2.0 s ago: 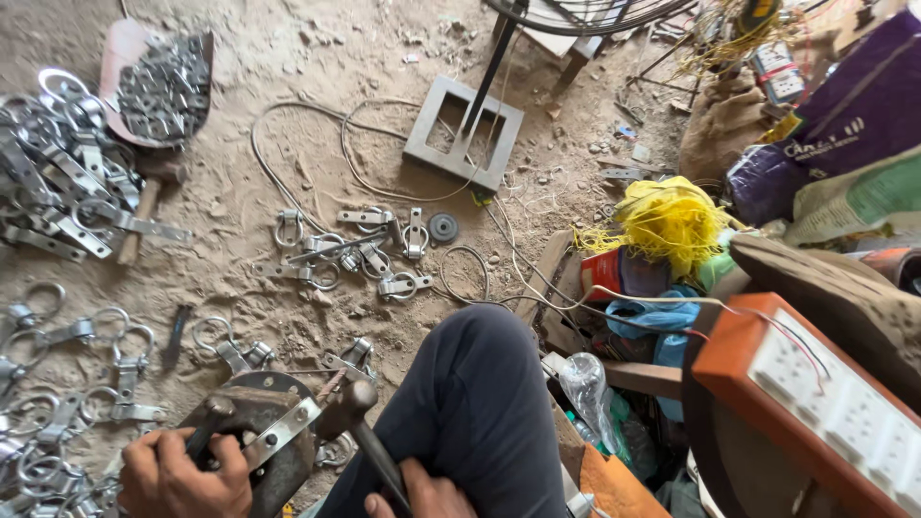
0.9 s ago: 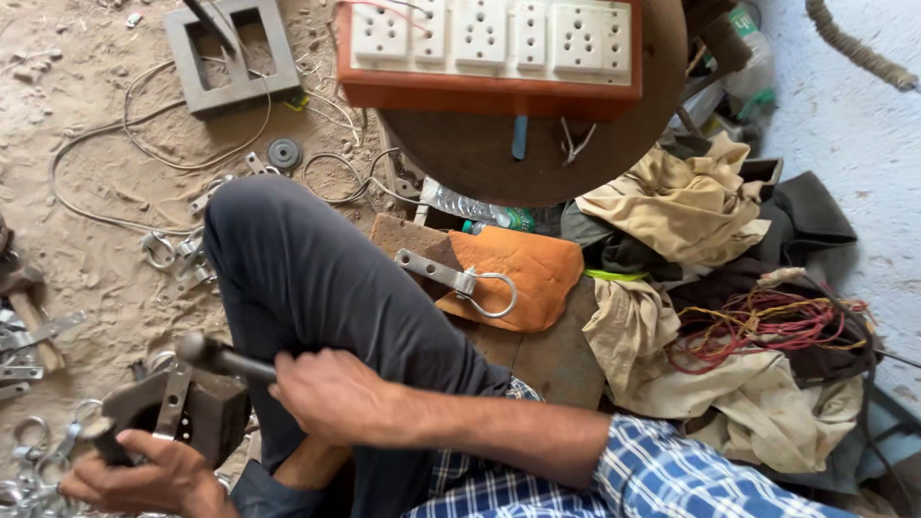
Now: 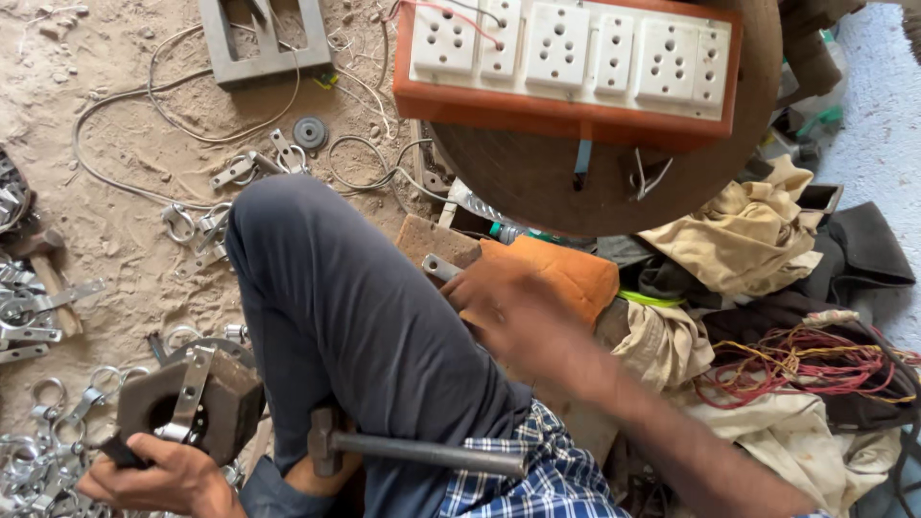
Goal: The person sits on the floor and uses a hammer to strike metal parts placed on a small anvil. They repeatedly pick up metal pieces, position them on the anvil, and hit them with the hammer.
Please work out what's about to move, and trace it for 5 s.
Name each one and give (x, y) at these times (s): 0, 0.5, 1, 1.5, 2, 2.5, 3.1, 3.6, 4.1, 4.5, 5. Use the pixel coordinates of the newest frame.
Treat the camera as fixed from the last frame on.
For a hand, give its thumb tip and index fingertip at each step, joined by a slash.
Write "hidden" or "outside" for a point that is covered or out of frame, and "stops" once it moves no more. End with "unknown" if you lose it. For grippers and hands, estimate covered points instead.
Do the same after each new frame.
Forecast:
steel hammer: (403, 450) (403, 450) (403, 450) (403, 450) (403, 450) (403, 450) (403, 450) (438, 405) (432, 374) (362, 349) (351, 361)
steel punch: (118, 450) (100, 455) (107, 451) (114, 444) (118, 447) (117, 450) (238, 414) (225, 430) (179, 479) (228, 455) (226, 473)
metal bracket with ring: (189, 400) (189, 400) (189, 400) (189, 400) (189, 400) (189, 400) (189, 400) (189, 400) (189, 400) (255, 416) (259, 419)
metal bracket with ring: (458, 282) (481, 285) (481, 285) (481, 285) (481, 285) (481, 285) hidden hidden hidden hidden hidden
left hand: (134, 443)/(130, 459) (124, 447)/(121, 456) (129, 448)/(120, 462) (131, 438)/(131, 456) (135, 439)/(133, 452) (150, 451)/(132, 454) (241, 413)/(234, 410) (236, 436)/(224, 434) (185, 486)/(205, 476) (264, 453)/(231, 471) (257, 462)/(228, 481)
right hand: (467, 316)/(456, 292) (535, 344)/(537, 299) (512, 219)/(514, 191) (615, 223)/(617, 214) (674, 214)/(686, 192) (641, 255)/(634, 234) (417, 430)/(393, 416) (454, 417)/(406, 385) (414, 364)/(418, 339) (369, 349)/(380, 351) (352, 373)/(383, 368)

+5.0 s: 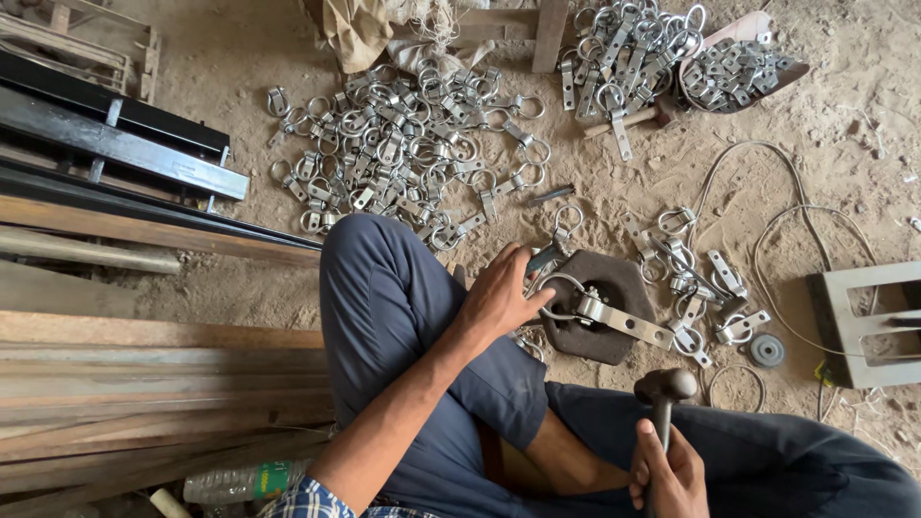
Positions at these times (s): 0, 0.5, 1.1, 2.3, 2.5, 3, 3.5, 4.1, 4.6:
steel hammer: (662, 424) (660, 425) (666, 470) (659, 471) (668, 448) (691, 437) (681, 401) (706, 497) (701, 482)
steel punch: (541, 259) (542, 258) (545, 301) (613, 352) (620, 346) (656, 340) (641, 328) (622, 313) (621, 337)
left hand: (548, 292)/(530, 258) (542, 281)/(533, 268) (535, 278)/(552, 283) (636, 366)/(645, 347) (636, 357)/(648, 338) (647, 352)/(667, 327) (650, 352)/(678, 326) (649, 330)/(650, 313) (644, 349)/(651, 330)
right hand: (645, 419)/(639, 445) (644, 418)/(636, 440) (656, 420)/(648, 443) (657, 425)/(646, 447) (657, 420)/(647, 442) (714, 428)/(674, 415) (665, 405)/(683, 397) (732, 454)/(698, 441) (728, 441)/(692, 429)

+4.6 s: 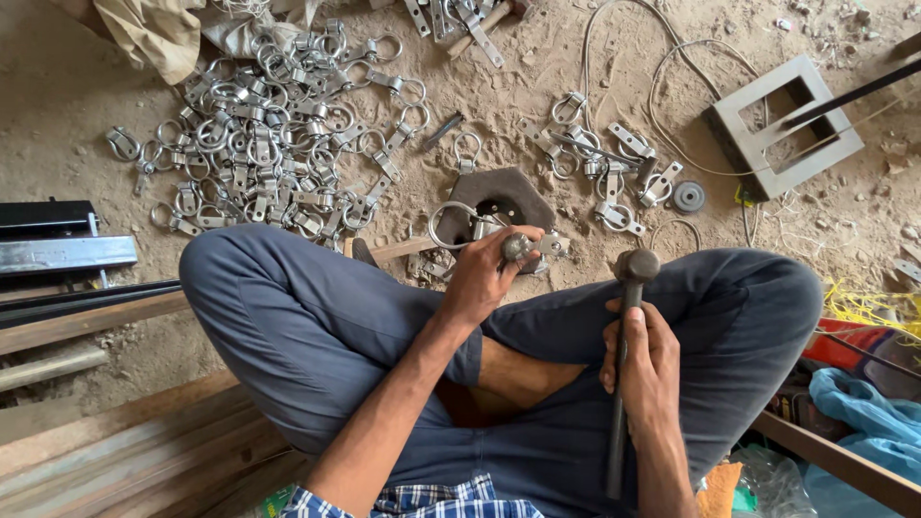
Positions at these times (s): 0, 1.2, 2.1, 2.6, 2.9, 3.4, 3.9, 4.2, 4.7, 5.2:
steel hammer: (626, 353) (628, 312) (626, 319) (620, 334) (617, 334) (613, 355) (618, 356) (612, 355) (611, 325) (624, 313)
steel punch: (514, 250) (523, 232) (494, 206) (484, 207) (496, 207) (494, 225) (506, 240) (518, 256) (549, 248) (555, 251)
left hand: (537, 253)/(539, 233) (539, 246)/(539, 238) (507, 222)/(508, 205) (500, 220)/(503, 206) (504, 218)/(505, 190) (523, 228)/(522, 208) (531, 243)/(533, 224) (523, 255)/(540, 232) (541, 255)/(553, 226) (538, 252)/(556, 232)

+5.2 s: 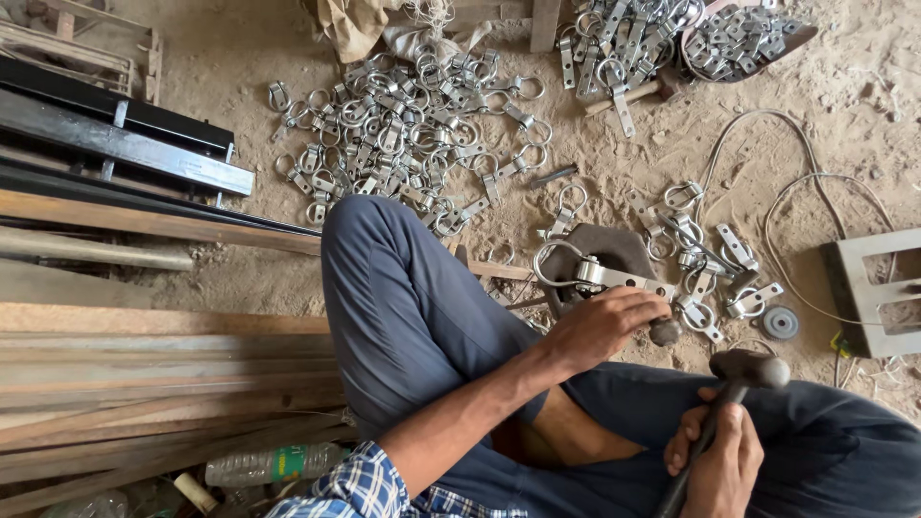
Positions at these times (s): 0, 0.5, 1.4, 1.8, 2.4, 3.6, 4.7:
steel hammer: (717, 414) (714, 419) (701, 437) (707, 407) (703, 381) (682, 411) (704, 452)
steel punch: (658, 327) (626, 297) (619, 286) (660, 314) (675, 309) (667, 307) (641, 297)
left hand: (638, 322)/(666, 309) (640, 303)/(653, 290) (641, 299)/(645, 286) (636, 305)/(668, 296) (658, 320)/(679, 296) (648, 314)/(677, 288) (649, 309)/(658, 283)
right hand: (735, 406)/(702, 394) (737, 399)/(704, 388) (732, 402)/(695, 393) (727, 391)/(693, 385) (698, 378)/(679, 376) (702, 373)/(675, 375) (726, 411)/(697, 402)

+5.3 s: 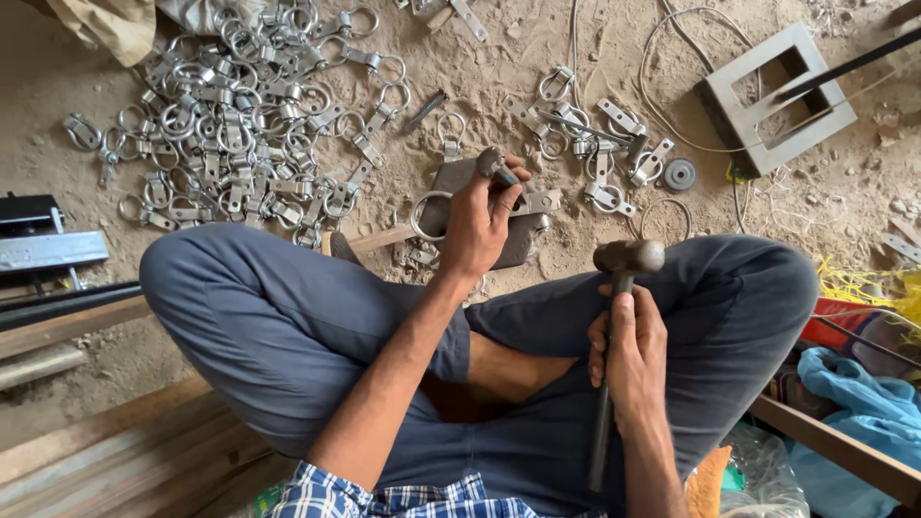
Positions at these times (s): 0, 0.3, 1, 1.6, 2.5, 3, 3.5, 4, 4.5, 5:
steel hammer: (614, 342) (614, 346) (774, 220) (671, 317) (662, 316) (634, 261) (602, 196) (617, 196) (714, 306) (703, 294)
steel punch: (498, 170) (507, 171) (539, 181) (520, 163) (521, 166) (536, 166) (549, 166) (554, 166) (492, 140) (381, 142)
left hand: (520, 183)/(518, 165) (529, 185)/(526, 168) (542, 194)/(540, 178) (532, 178)/(531, 154) (537, 182)/(537, 164) (550, 203)/(554, 191) (562, 184)/(574, 160) (555, 181)/(554, 164) (509, 160)/(519, 143) (380, 154)/(407, 162)
right hand: (625, 292)/(601, 292) (625, 295)/(601, 292) (670, 255)/(678, 239) (662, 295)/(678, 257) (651, 295)/(675, 270) (604, 224)/(618, 178) (610, 222)/(632, 178) (625, 227)/(645, 189) (695, 298)/(736, 267) (687, 291)/(726, 261)

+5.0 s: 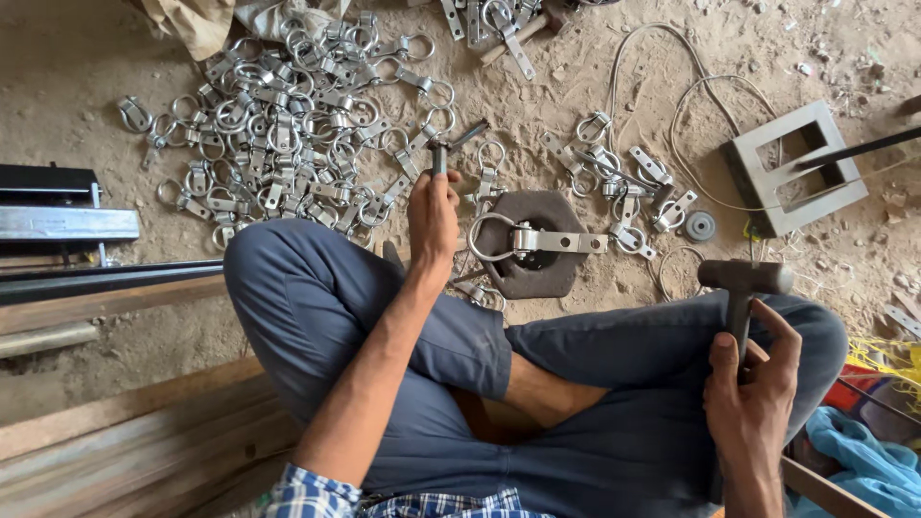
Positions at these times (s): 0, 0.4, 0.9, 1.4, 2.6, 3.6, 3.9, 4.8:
steel hammer: (735, 338) (736, 340) (741, 337) (740, 341) (755, 336) (740, 314) (721, 325) (655, 323)
steel punch: (439, 161) (451, 158) (454, 158) (551, 233) (590, 252) (598, 248) (603, 243) (591, 255)
left hand: (438, 171)/(460, 182) (447, 173)/(469, 181) (450, 173)/(472, 183) (574, 254)/(572, 235) (579, 271)/(590, 237) (593, 262)/(602, 238) (600, 263)/(603, 232) (601, 264)/(606, 238)
right hand: (721, 334)/(758, 310) (721, 333)/(760, 311) (725, 332)/(762, 311) (725, 333)/(759, 312) (742, 341)/(769, 317) (717, 336)/(767, 308) (704, 343)/(741, 316) (647, 339)/(681, 294)

